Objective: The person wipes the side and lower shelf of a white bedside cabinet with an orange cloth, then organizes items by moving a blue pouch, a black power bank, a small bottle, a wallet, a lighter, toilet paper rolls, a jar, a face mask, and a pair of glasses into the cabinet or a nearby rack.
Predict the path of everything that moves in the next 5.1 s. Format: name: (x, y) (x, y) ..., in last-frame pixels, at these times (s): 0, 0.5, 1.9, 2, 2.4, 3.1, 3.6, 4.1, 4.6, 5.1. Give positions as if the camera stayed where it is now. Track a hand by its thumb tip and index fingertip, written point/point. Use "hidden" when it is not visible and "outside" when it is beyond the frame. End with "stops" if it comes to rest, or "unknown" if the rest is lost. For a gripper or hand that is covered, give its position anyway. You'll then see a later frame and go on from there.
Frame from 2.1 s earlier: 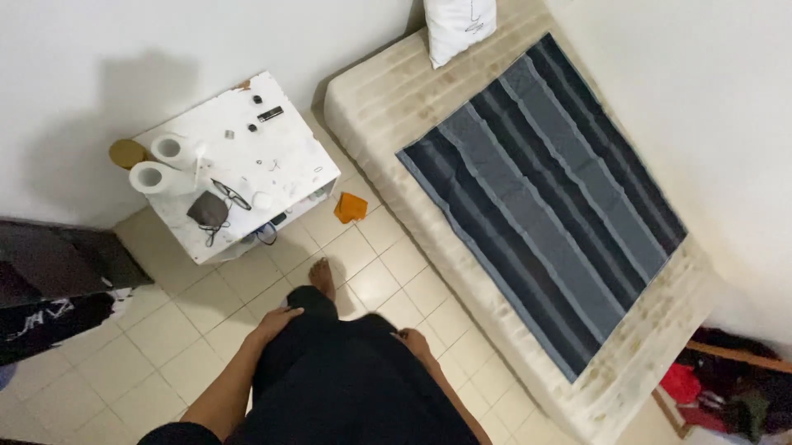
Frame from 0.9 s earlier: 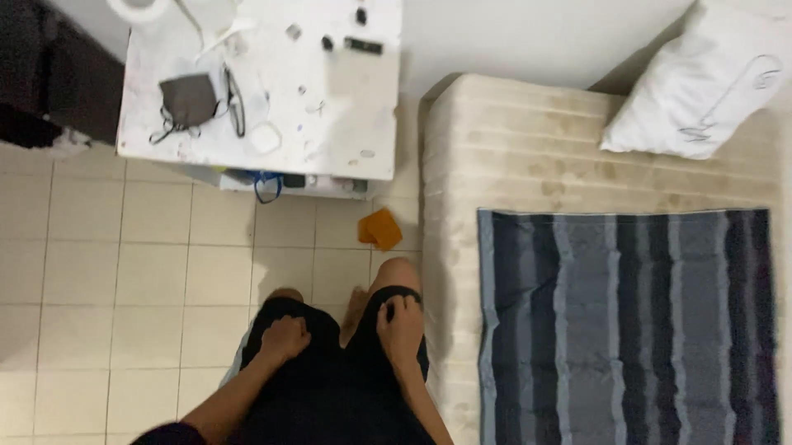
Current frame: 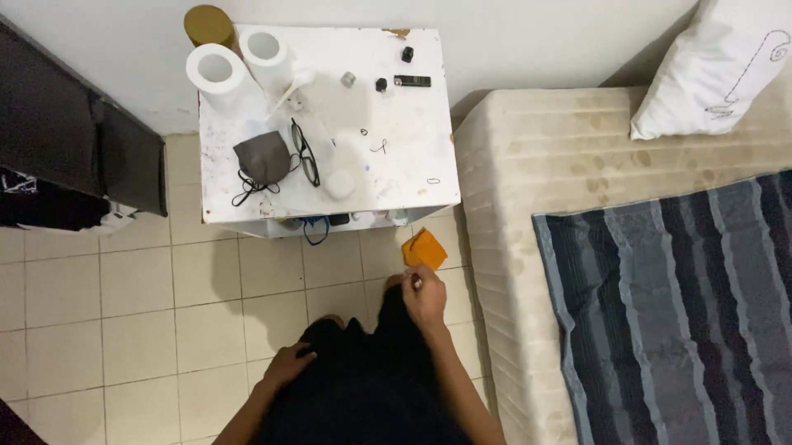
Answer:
slim black lighter: (412, 82) (412, 82) (422, 138) (420, 149) (395, 211) (383, 236) (370, 218) (367, 211) (364, 210) (359, 217)
left hand: (319, 352)/(310, 342) (340, 343)/(324, 338) (334, 333)/(318, 326) (334, 335)/(317, 327) (336, 339)/(315, 325) (346, 332)/(311, 317) (345, 328)/(309, 313) (347, 328)/(310, 312) stops
right hand: (407, 275)/(407, 273) (440, 184)/(437, 180) (420, 149)/(425, 147) (418, 163)/(422, 160) (395, 225)/(401, 220) (381, 239)/(386, 237) (371, 224)/(377, 220) (371, 224)/(369, 218) (368, 222)/(367, 218) (380, 256)/(375, 254)

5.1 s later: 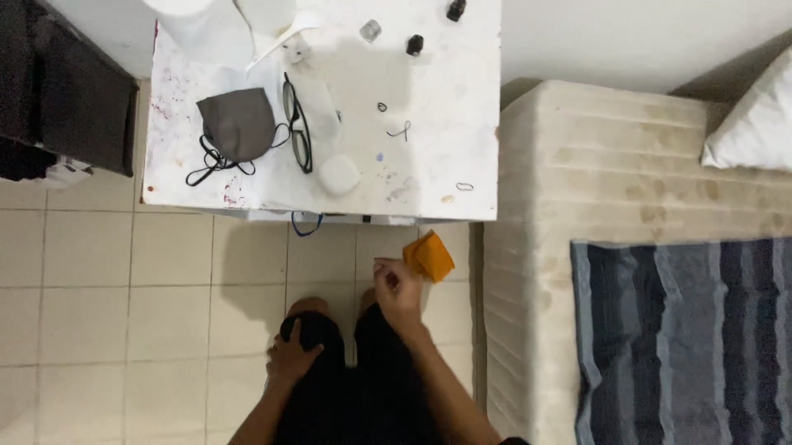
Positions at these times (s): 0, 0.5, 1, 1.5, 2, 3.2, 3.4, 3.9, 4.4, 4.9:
thin toilet paper roll: (265, 12) (265, 12) (265, 12) (265, 12) outside (293, 190) (303, 262) (310, 263) (283, 222) (272, 207)
left hand: (326, 342)/(295, 317) (303, 334)/(289, 326) (285, 329)/(276, 327) (294, 324)/(277, 323) (262, 318)/(251, 315) (293, 337)/(260, 316) (299, 333)/(255, 311) stops
right hand: (381, 268)/(375, 264) (446, 213)/(441, 205) (367, 156)/(366, 143) (317, 89)/(316, 68) (277, 33)/outside (301, 227)/(301, 216) (308, 280)/(310, 278) (310, 278)/(315, 273) (281, 236)/(285, 230) (273, 222)/(272, 214)

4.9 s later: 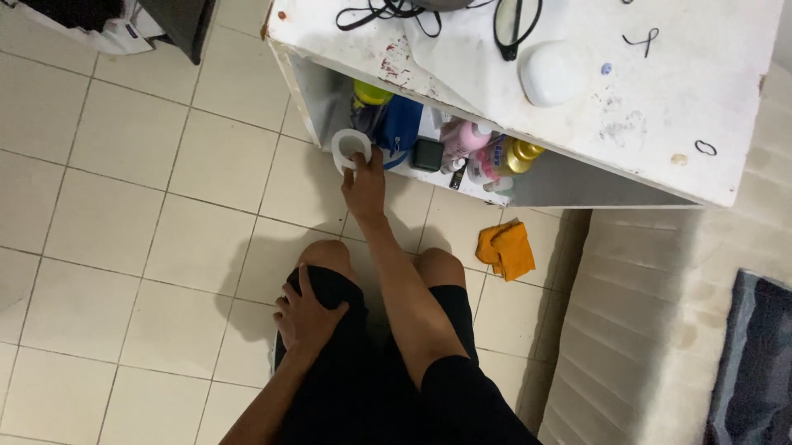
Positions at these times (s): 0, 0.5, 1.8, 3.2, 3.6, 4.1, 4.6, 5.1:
thin toilet paper roll: (351, 150) (352, 128) (355, 128) (355, 128) (355, 128) (355, 128) hidden hidden
thick toilet paper roll: outside outside outside outside (155, 131) (341, 212) (359, 123) (357, 113)
left hand: (347, 304)/(300, 267) (347, 304)/(301, 265) (359, 299)/(312, 261) (360, 290)/(314, 255) (359, 295)/(309, 264) stops
right hand: (349, 166)/(352, 157) (349, 147)/(357, 129) (445, 113)/(451, 103) outside (212, 262)/(252, 52) (333, 231)/(366, 179) (348, 148)/(381, 103) (342, 137)/(381, 99)

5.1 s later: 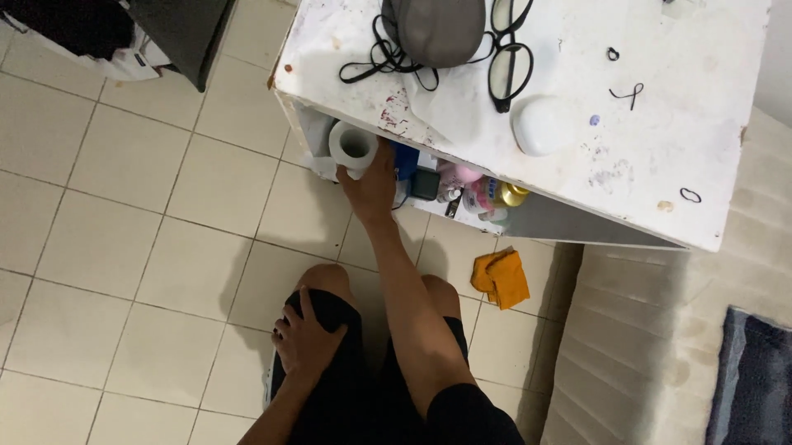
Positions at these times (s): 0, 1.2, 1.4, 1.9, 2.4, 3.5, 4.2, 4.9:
jar with gold lid: outside outside outside outside outside outside (418, 277) (383, 228)
right hand: (339, 167)/(378, 132) (357, 195)/(379, 167) (366, 210)/(373, 193) outside outside outside (395, 285)/(430, 258) (374, 239)/(393, 223)

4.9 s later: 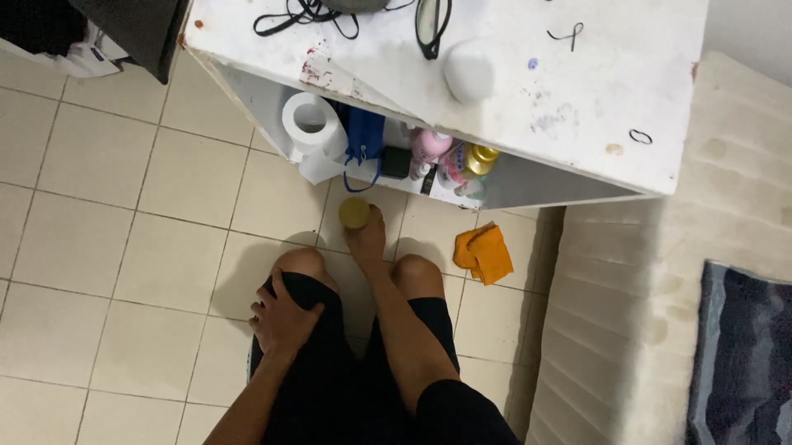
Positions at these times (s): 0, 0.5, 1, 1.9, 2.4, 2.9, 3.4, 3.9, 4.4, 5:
dark gray face mask: (355, 6) (355, 6) (355, 6) (355, 6) outside outside (401, 183) (362, 219) (354, 217) (361, 218)
right hand: (349, 226)/(367, 209) (358, 238)/(382, 206) (372, 225)/(373, 214) outside outside outside (456, 178)/(476, 157) (381, 209)/(383, 205) (366, 213)/(374, 203) (394, 205)/(389, 204)

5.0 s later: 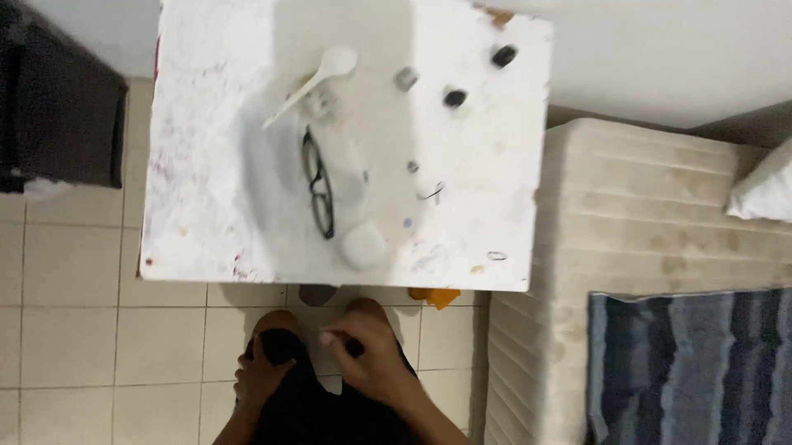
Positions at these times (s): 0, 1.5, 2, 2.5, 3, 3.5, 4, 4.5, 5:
small black bottle: (504, 56) (520, 99) (407, 316) (388, 329) (365, 292) (342, 278) (346, 290) (346, 290) hidden
left hand: (296, 359)/(254, 335) (288, 367)/(267, 363) (305, 383)/(265, 361) (316, 392)/(270, 369) (316, 383)/(269, 368) (314, 376)/(269, 363) (315, 372)/(268, 358) (316, 366)/(267, 356) (317, 366)/(270, 355)
right hand: (328, 333)/(325, 331) (505, 114)/(512, 105) (406, 294)/(413, 288) (379, 315)/(384, 304) (359, 282)/(360, 278) (341, 274)/(340, 270) (356, 287)/(355, 276) (454, 211)/(458, 202) (454, 101)/(462, 91)

